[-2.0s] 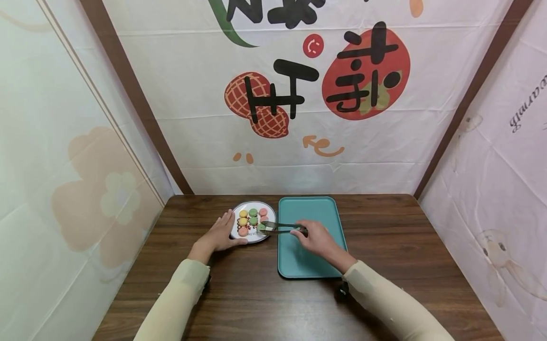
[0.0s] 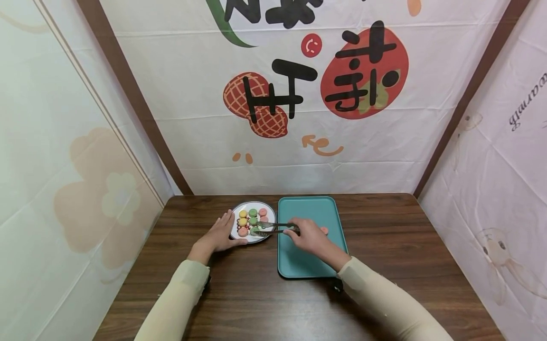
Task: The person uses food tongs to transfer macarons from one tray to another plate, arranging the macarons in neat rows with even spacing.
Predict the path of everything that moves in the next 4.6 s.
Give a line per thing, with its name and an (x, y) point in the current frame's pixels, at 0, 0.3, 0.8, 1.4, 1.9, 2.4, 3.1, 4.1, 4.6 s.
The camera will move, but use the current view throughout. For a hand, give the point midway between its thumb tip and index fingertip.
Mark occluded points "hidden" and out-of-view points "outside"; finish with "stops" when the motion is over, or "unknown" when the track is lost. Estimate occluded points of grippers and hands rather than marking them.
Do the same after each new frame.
metal food tongs: (276, 228) (279, 227) (285, 227) (295, 227) (306, 227) (317, 226) (331, 228) (347, 234) (347, 236)
right hand: (273, 228) (277, 228) (283, 229) (294, 231) (305, 231) (315, 232) (329, 235) (345, 241) (346, 242)

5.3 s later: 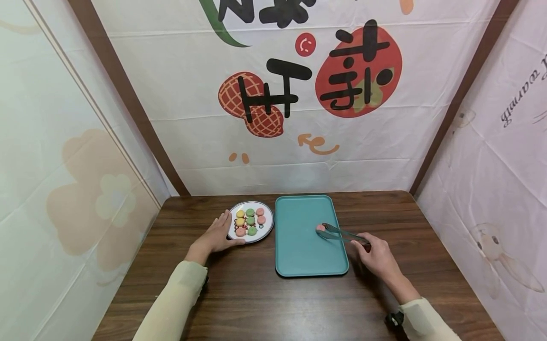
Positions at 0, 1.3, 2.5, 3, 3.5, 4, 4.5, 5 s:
metal food tongs: (344, 234) (321, 227) (296, 226) (290, 226) (285, 225) (282, 223) (279, 222) (278, 223)
pink macaron: (320, 227) (297, 222) (273, 225) (268, 225) (265, 225) stops
right hand: (342, 240) (318, 232) (294, 229) (287, 228) (282, 226) (278, 226) (275, 225) (274, 225)

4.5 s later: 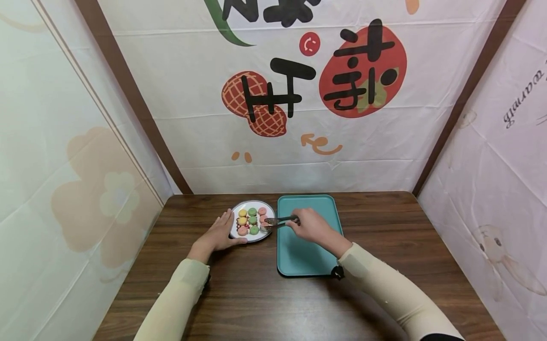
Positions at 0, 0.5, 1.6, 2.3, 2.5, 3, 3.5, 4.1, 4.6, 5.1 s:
metal food tongs: (281, 222) (280, 223) (279, 222) (278, 222) (278, 222) (278, 222) (282, 220) (297, 216) (309, 215) (326, 214)
right hand: (277, 224) (276, 225) (275, 224) (274, 223) (274, 223) (274, 224) (279, 223) (292, 220) (307, 217) (323, 218)

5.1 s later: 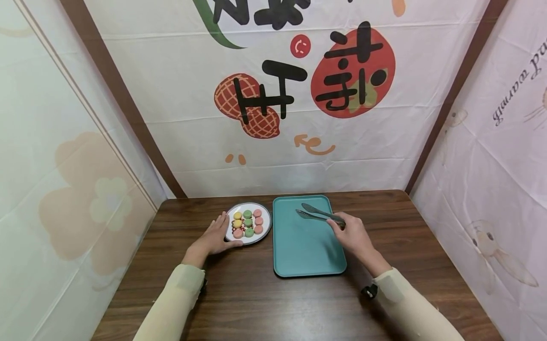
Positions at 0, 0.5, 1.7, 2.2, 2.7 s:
metal food tongs: (320, 214) (340, 215) (357, 219) (356, 221) hidden
right hand: (317, 218) (337, 220) (355, 225) (355, 230) unknown

